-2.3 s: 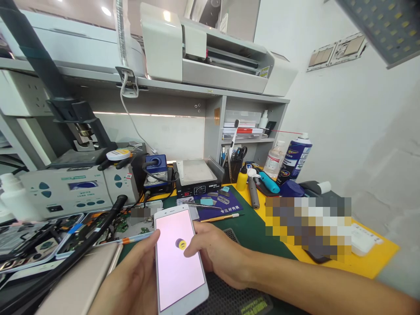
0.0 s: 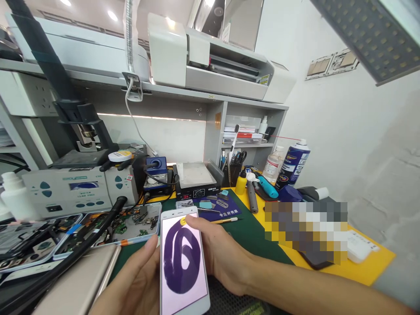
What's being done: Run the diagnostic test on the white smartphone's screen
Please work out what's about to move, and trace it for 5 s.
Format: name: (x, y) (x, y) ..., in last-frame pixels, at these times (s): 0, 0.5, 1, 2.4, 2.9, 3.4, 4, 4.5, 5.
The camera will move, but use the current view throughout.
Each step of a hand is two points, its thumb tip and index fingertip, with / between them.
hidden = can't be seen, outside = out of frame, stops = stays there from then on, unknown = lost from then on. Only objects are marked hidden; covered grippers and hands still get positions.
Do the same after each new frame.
white smartphone: (184, 262) (175, 257) (174, 258) (189, 264) (191, 262) (185, 258) (179, 256) (178, 259) (173, 262)
right hand: (186, 216)/(175, 244) (183, 255)/(176, 239) (182, 285)/(172, 241) (168, 248)/(173, 248) (181, 224)/(179, 242) (201, 204)/(177, 237) (194, 216)/(177, 238) (183, 271)/(173, 245) (183, 295)/(169, 241)

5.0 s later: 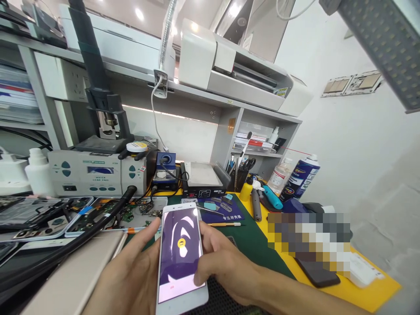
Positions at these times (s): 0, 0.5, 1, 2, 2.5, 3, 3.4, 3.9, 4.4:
left hand: (171, 222)/(197, 227) (172, 225)/(198, 227) (176, 220)/(198, 230) (178, 224)/(204, 226) (180, 224)/(203, 226) (180, 222)/(198, 227) (179, 224)/(197, 227) (175, 226)/(195, 228) (177, 223)/(197, 226)
right hand: (191, 288)/(178, 235) (191, 280)/(183, 241) (189, 264)/(178, 238) (194, 267)/(177, 236) (196, 267)/(177, 235) (190, 239)/(179, 237) (192, 248)/(178, 238) (193, 269)/(181, 241) (193, 271)/(180, 243)

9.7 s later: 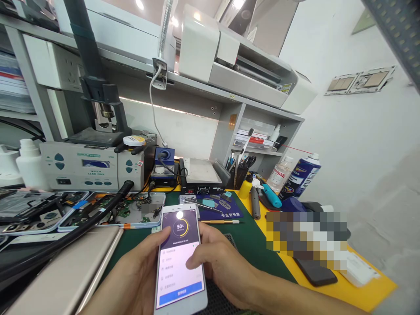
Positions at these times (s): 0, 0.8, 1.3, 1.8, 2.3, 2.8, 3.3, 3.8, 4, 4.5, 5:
white smartphone: (180, 257) (180, 257) (180, 257) (180, 257) (180, 256) (182, 253) (181, 246) (182, 241) (183, 238) (182, 238) (179, 241)
left hand: (185, 228)/(193, 229) (186, 229)/(194, 230) (185, 229)/(193, 230) (183, 232)/(191, 231) (179, 230)/(191, 225) (174, 223)/(197, 224) (180, 223)/(202, 239) (175, 214)/(198, 240) (183, 215)/(203, 240) (179, 218)/(197, 238) (169, 215)/(199, 238)
right hand: (186, 270)/(173, 238) (187, 263)/(173, 236) (189, 266)/(173, 236) (191, 271)/(174, 236) (191, 252)/(175, 235) (198, 255)/(175, 226) (203, 247)/(179, 223) (207, 239)/(184, 225) (207, 234)/(191, 223) (202, 238)/(189, 225) (199, 236)/(177, 221)

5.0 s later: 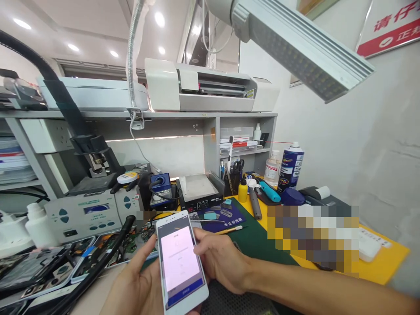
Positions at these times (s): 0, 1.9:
left hand: (168, 239)/(200, 254) (170, 244)/(198, 241)
right hand: (196, 251)/(177, 242) (190, 258)/(172, 248)

